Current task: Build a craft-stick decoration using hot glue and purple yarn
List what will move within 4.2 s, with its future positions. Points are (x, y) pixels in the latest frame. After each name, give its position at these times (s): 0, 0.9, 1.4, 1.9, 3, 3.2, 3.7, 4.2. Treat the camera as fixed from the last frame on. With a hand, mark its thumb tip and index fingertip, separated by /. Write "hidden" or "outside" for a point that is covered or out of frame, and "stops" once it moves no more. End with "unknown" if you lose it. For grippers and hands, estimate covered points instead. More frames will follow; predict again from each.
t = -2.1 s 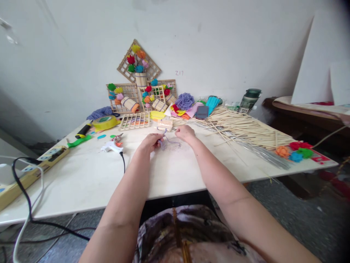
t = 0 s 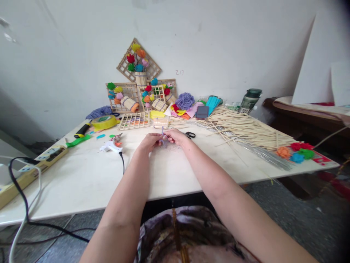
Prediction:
left hand: (166, 137)/(165, 137) (164, 135)/(161, 139) (168, 141)/(165, 145) (165, 139)/(162, 143) (159, 138)/(159, 133) (157, 135)/(158, 131) (154, 137)/(155, 135) (165, 134)/(162, 139)

